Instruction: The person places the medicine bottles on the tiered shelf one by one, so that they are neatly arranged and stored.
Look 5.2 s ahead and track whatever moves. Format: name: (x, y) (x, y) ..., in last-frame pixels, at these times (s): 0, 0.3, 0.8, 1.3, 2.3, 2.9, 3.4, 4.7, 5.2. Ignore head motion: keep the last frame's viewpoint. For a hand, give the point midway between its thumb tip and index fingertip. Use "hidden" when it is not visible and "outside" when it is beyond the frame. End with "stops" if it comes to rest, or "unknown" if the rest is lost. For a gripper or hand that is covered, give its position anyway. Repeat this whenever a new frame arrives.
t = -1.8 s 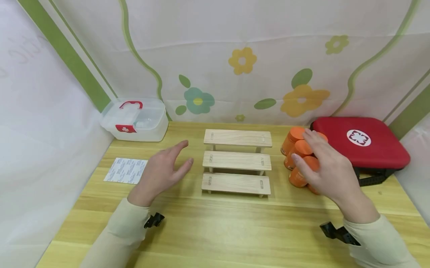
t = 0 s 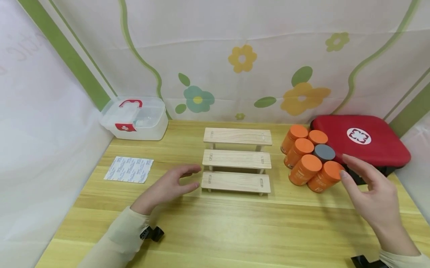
orange medicine bottle: (325, 177) (325, 177) (326, 176) (326, 176) (328, 177) (332, 178) (339, 178) (348, 167) (335, 160)
left hand: (200, 177) (203, 179) (205, 180) (205, 180) (205, 180) stops
right hand: (344, 166) (346, 171) (337, 174) (335, 175) (337, 175) (342, 176) (349, 176) (360, 167) (347, 159)

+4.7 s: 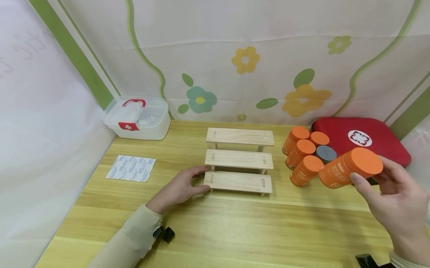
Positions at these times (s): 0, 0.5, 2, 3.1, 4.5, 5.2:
orange medicine bottle: (350, 167) (337, 160) (290, 141) (257, 130) (232, 123) (223, 121)
right hand: (362, 167) (349, 159) (298, 138) (262, 123) (234, 116) (225, 114)

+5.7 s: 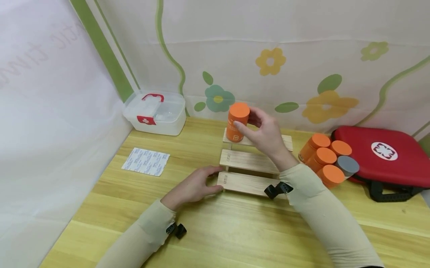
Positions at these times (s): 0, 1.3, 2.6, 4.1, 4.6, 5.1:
right hand: (238, 116) (246, 121) (307, 157) (358, 181) (349, 182) (339, 182)

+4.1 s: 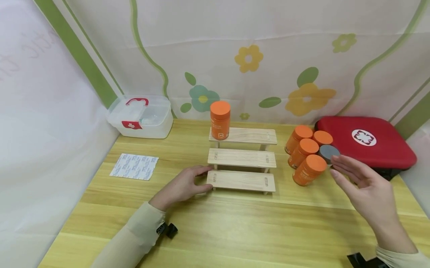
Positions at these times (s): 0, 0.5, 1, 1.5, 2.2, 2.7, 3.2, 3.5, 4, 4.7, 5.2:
orange medicine bottle: (309, 170) (309, 170) (309, 170) (306, 169) (303, 168) (305, 169) (306, 170) (307, 169) (308, 166) (305, 156) (296, 148)
right hand: (338, 167) (331, 170) (323, 171) (313, 169) (312, 168) (313, 169) (316, 169) (317, 169) (319, 166) (318, 156) (313, 148)

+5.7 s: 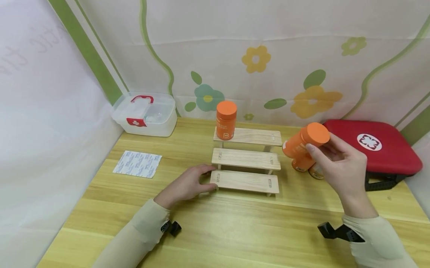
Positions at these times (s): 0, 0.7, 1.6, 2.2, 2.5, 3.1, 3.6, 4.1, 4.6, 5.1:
orange medicine bottle: (306, 141) (299, 128) (283, 123) (278, 124) stops
right hand: (316, 140) (309, 126) (291, 119) (283, 120) (280, 119) (278, 120) (286, 122) (301, 129) (312, 138) (324, 145)

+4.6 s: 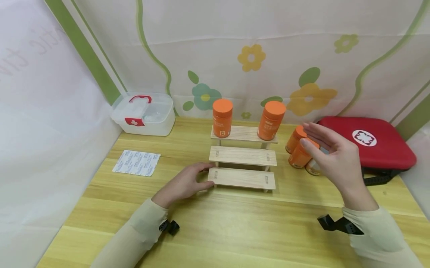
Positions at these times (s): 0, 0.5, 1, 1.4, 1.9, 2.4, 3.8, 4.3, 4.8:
white bottle with gray cap: (313, 168) (313, 168) (313, 168) (313, 168) (313, 168) (323, 162) (323, 161) (325, 162) (329, 163)
right hand: (306, 134) (318, 141) (331, 149) (342, 155) (343, 156) (336, 158) (333, 158) (335, 159) (343, 162)

